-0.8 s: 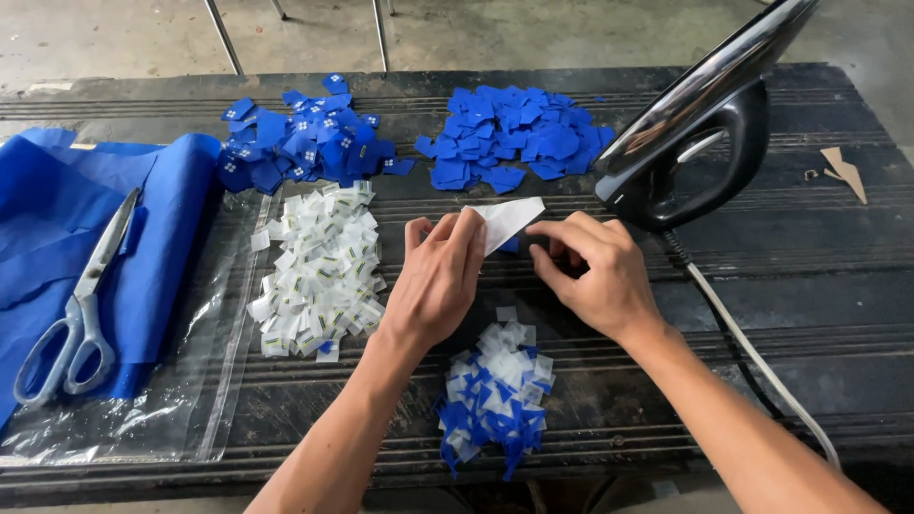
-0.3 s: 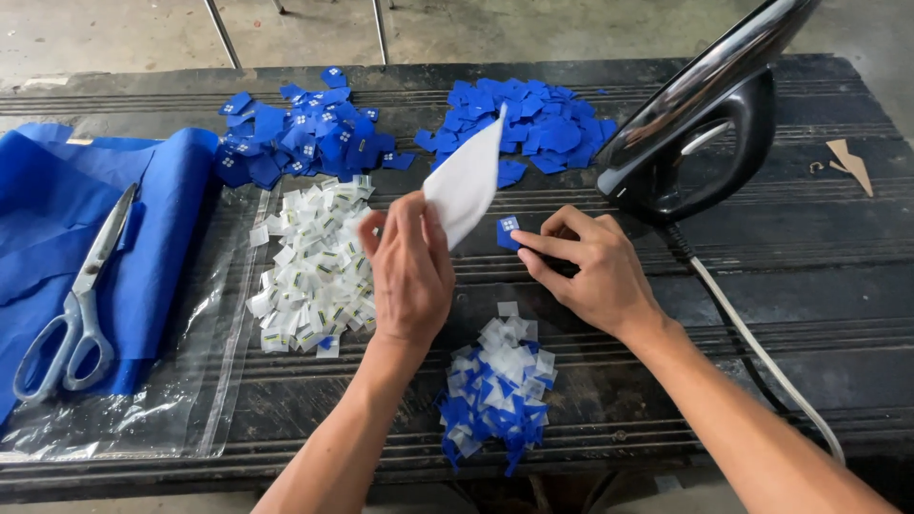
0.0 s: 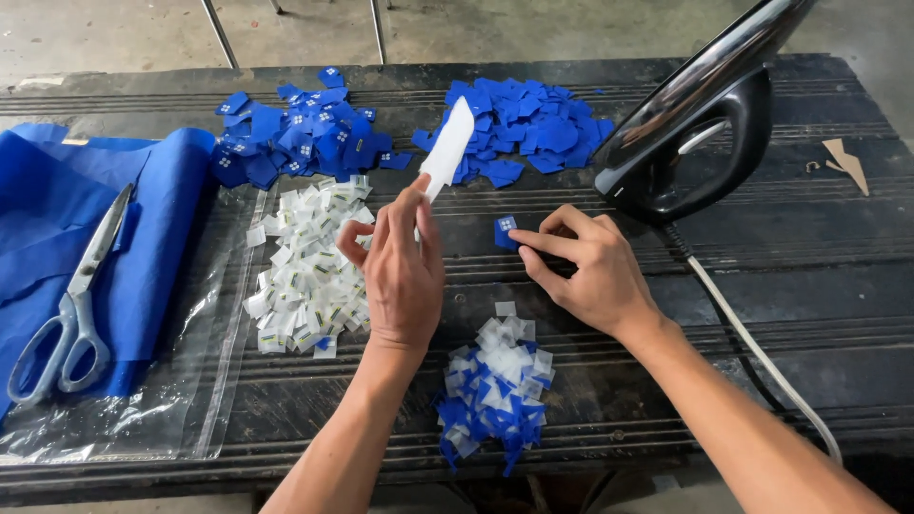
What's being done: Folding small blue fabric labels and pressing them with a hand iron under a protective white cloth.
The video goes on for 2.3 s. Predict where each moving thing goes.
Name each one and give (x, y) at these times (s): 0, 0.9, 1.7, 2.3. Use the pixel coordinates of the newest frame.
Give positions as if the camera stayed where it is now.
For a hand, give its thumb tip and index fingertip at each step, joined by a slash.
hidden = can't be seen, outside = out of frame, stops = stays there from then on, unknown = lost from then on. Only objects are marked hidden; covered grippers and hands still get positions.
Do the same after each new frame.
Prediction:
white pressing cloth: (447, 147) (402, 202) stops
left hand: (423, 207)/(425, 183) (452, 233)/(457, 233) (501, 242)/(502, 225) (515, 233)/(514, 226)
right hand: (520, 251)/(514, 240) (526, 238)/(524, 218) (513, 238)/(515, 213) (509, 237)/(512, 216)

